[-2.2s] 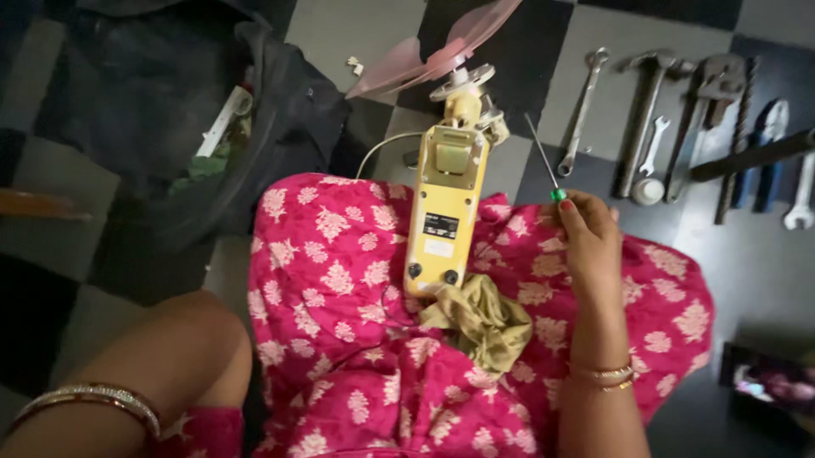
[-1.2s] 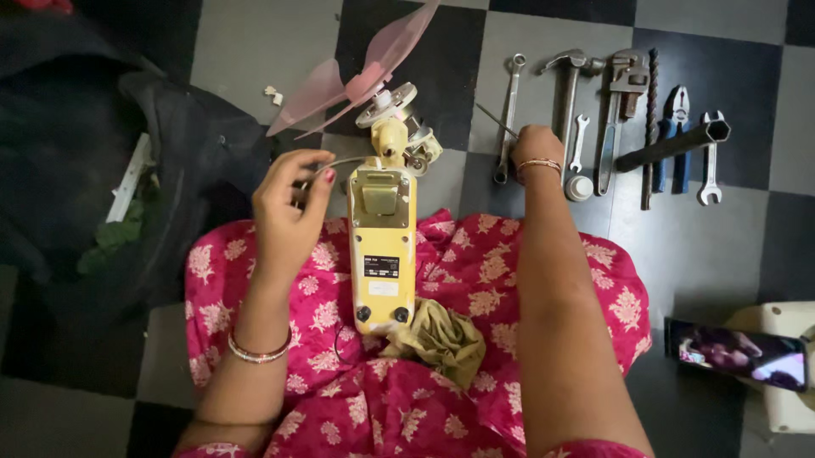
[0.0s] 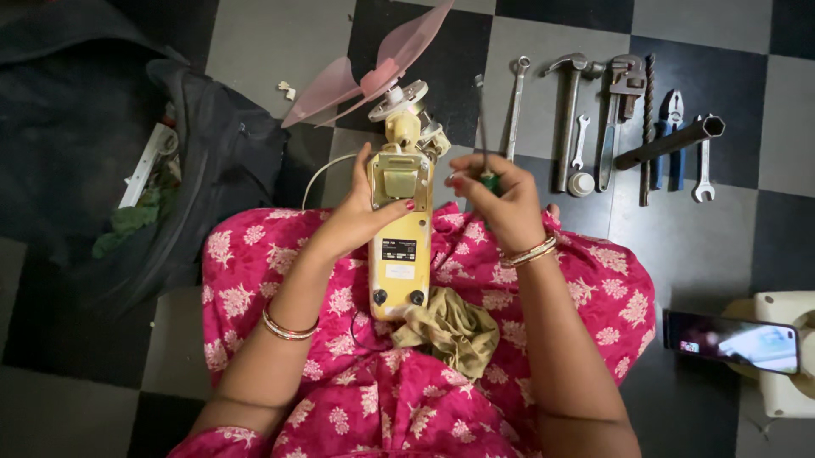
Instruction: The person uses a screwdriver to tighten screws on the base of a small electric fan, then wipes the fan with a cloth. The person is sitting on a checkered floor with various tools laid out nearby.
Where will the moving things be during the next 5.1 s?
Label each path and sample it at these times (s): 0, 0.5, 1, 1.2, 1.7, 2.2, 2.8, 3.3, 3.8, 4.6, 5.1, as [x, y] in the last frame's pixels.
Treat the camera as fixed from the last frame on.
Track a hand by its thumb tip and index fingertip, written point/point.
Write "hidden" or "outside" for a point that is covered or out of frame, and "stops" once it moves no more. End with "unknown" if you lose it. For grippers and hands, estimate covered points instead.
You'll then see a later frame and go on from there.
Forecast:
small yellow electric fan with pink blades: [401, 197] [399, 193] [399, 194] [400, 195] [397, 192] [400, 192] [390, 182] [389, 183] [387, 184] stops
green-handled screwdriver: [488, 168] [448, 180] [425, 227] [410, 235] [405, 230] [523, 184] [475, 212] [456, 208] [459, 203] [619, 203] [582, 233]
left hand: [407, 206]/[363, 147] [404, 199]/[364, 144] [402, 200]/[370, 142] [400, 202]/[369, 142] [395, 200]/[371, 145] [400, 211]/[382, 164] [402, 218]/[402, 218] [422, 224]/[407, 211] [409, 214]/[407, 210] [372, 214]/[370, 198] [382, 215]/[382, 201]
right hand: [462, 182]/[458, 168] [425, 199]/[425, 188] [427, 230]/[423, 220] [425, 234]/[429, 231] [413, 228]/[423, 213] [496, 188]/[499, 188] [452, 215]/[448, 217] [437, 224]/[435, 223] [447, 214]/[445, 194] [659, 204]/[602, 167] [555, 182]/[533, 198]

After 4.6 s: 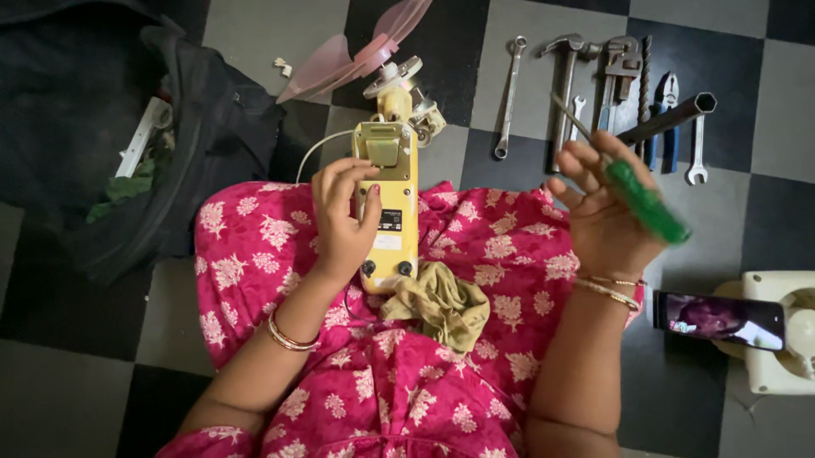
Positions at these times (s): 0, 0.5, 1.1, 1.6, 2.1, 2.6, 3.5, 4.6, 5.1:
green-handled screwdriver: [624, 178] [585, 210] [478, 264] [461, 256] [459, 257] [441, 244] [434, 273] [432, 236] [392, 218]
left hand: [373, 189]/[371, 173] [383, 191]/[383, 176] [390, 195]/[394, 183] [395, 199]/[397, 185] [396, 199]/[397, 183] [396, 199]/[397, 183] [395, 199]/[395, 183] [352, 186]/[348, 153] [322, 188]/[347, 173]
right hand: [664, 179]/[608, 142] [560, 157]/[537, 174] [446, 236]/[448, 228] [435, 231]/[434, 222] [434, 231]/[432, 220] [417, 225]/[420, 210] [430, 255]/[418, 229] [385, 240]/[389, 207] [392, 237]/[408, 192]

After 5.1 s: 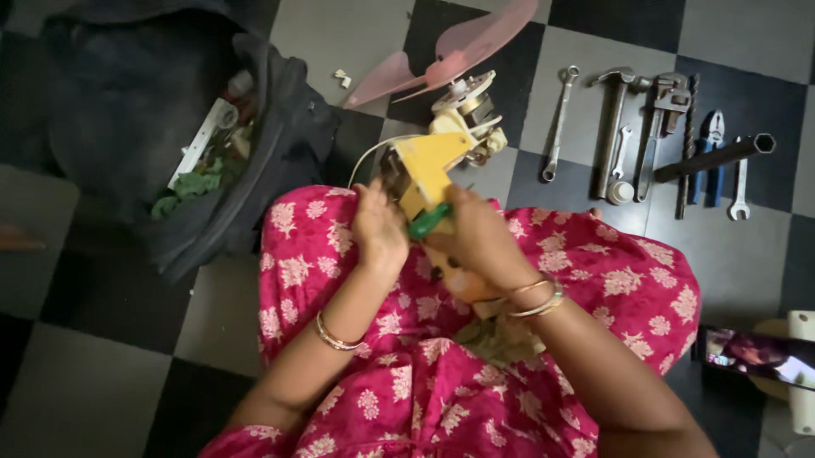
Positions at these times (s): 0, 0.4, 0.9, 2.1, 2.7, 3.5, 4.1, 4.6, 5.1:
small yellow electric fan with pink blades: [436, 168] [437, 173] [435, 167] [473, 158] [455, 161] [458, 175] stops
green-handled screwdriver: [430, 220] [538, 221] [495, 273] [587, 233] [505, 295] [575, 287] [515, 243] [452, 219] [565, 188]
left hand: [358, 187]/[382, 175] [369, 175]/[401, 162] [377, 171]/[409, 162] [419, 171]/[439, 176] [426, 149]/[427, 153] [421, 177]/[412, 181] [386, 155]/[382, 122] [418, 177]/[419, 135] [400, 166]/[401, 145]
right hand: [430, 239]/[447, 196] [500, 192]/[486, 206] [459, 296]/[476, 247] [536, 247]/[552, 201] [462, 278]/[472, 254] [551, 242]/[550, 231] [511, 229]/[509, 214] [448, 204]/[449, 182] [540, 175]/[543, 178]

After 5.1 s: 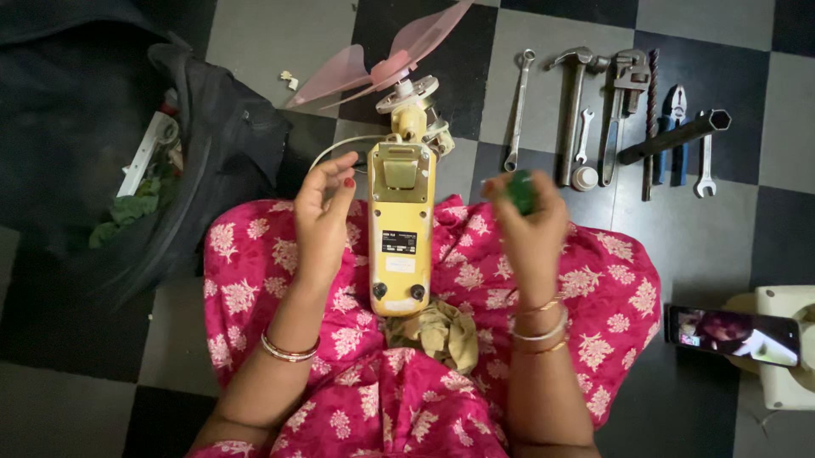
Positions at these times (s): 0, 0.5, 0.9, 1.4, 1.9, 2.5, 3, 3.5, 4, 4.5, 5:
small yellow electric fan with pink blades: [401, 191] [398, 188] [397, 191] [379, 174] [359, 150] [402, 181] [440, 210] [447, 216] stops
green-handled screwdriver: [520, 193] [498, 137] [471, 169] [462, 173] [451, 185] [509, 102] [512, 195] [496, 197] [459, 203] [464, 165] [460, 176]
left hand: [351, 181]/[351, 159] [355, 179]/[355, 161] [352, 169]/[370, 168] [365, 174]/[378, 169] [331, 141]/[350, 132] [418, 207]/[412, 172] [448, 246]/[445, 188] [464, 243]/[442, 184] stops
right hand: [494, 181]/[498, 184] [490, 145]/[497, 138] [454, 173]/[444, 168] [454, 176]/[448, 170] [436, 183]/[421, 168] [490, 107]/[496, 105] [477, 184]/[477, 171] [463, 199]/[469, 179] [452, 209]/[451, 180] [442, 191]/[454, 177] [447, 192]/[456, 176]

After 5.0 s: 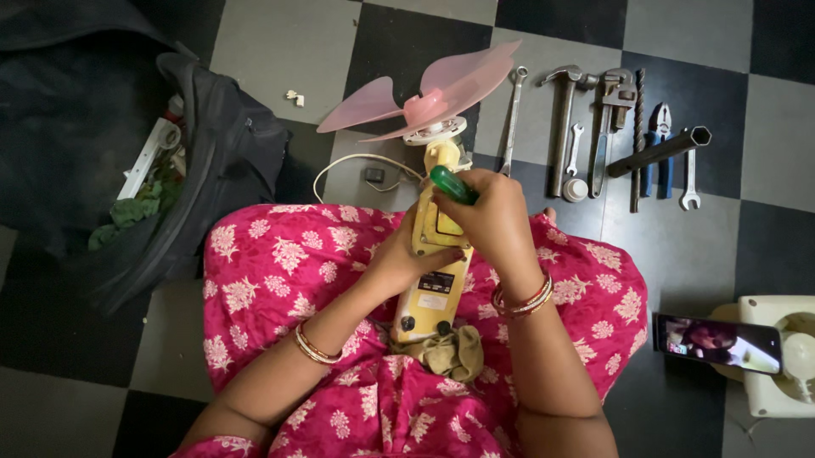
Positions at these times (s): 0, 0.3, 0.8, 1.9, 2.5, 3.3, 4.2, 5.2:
small yellow electric fan with pink blades: [439, 225] [437, 226] [436, 225] [431, 246] [435, 242] [447, 206] [494, 82] [472, 131]
green-handled screwdriver: [452, 186] [446, 202] [442, 201] [528, 188] [467, 221] [462, 196] [541, 116] [510, 178]
left hand: [457, 256]/[432, 195] [460, 257]/[435, 199] [457, 257]/[440, 204] [379, 229]/[383, 215] [413, 305]/[439, 264] [408, 231]/[417, 227] [403, 278]/[416, 252] [341, 177]/[342, 175]
right hand: [439, 201]/[447, 186] [436, 208]/[443, 196] [442, 213]/[440, 190] [494, 174]/[500, 156] [430, 240]/[446, 181] [439, 197]/[489, 148] [479, 112]/[530, 92] [457, 172]/[513, 146]

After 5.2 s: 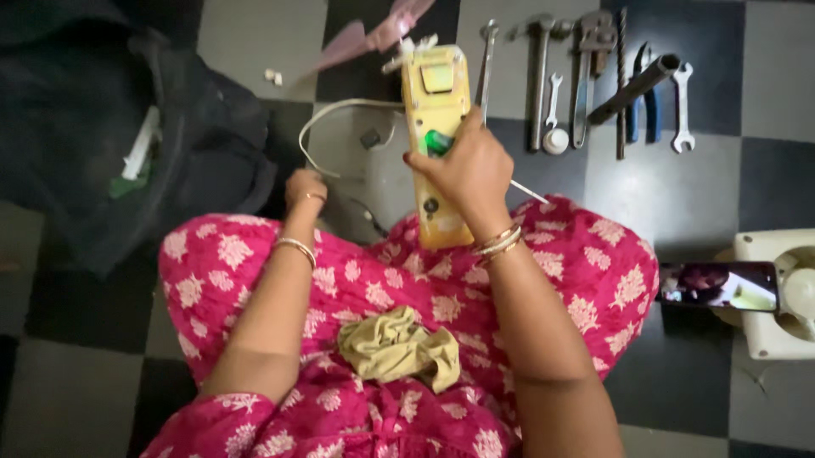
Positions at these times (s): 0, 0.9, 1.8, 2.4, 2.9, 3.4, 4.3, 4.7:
small yellow electric fan with pink blades: [439, 117] [430, 155] [417, 160] [402, 186] [410, 203] [404, 207] stops
green-handled screwdriver: [469, 160] [453, 228] [449, 206] [472, 189] [473, 190] [467, 201] [459, 204] [457, 205]
left hand: [318, 182]/[320, 179] [385, 191]/[391, 196] [377, 208]/[380, 213] [356, 188]/[355, 181] [372, 189]/[374, 180] [377, 186]/[378, 174] [369, 187]/[371, 173] [362, 180]/[362, 172]
right hand: [409, 160]/[468, 124] [398, 226]/[459, 186] [430, 221]/[447, 222] [446, 187]/[441, 176] [449, 189]/[444, 177] [445, 195]/[440, 181] [441, 200]/[439, 181] [441, 201]/[440, 183]

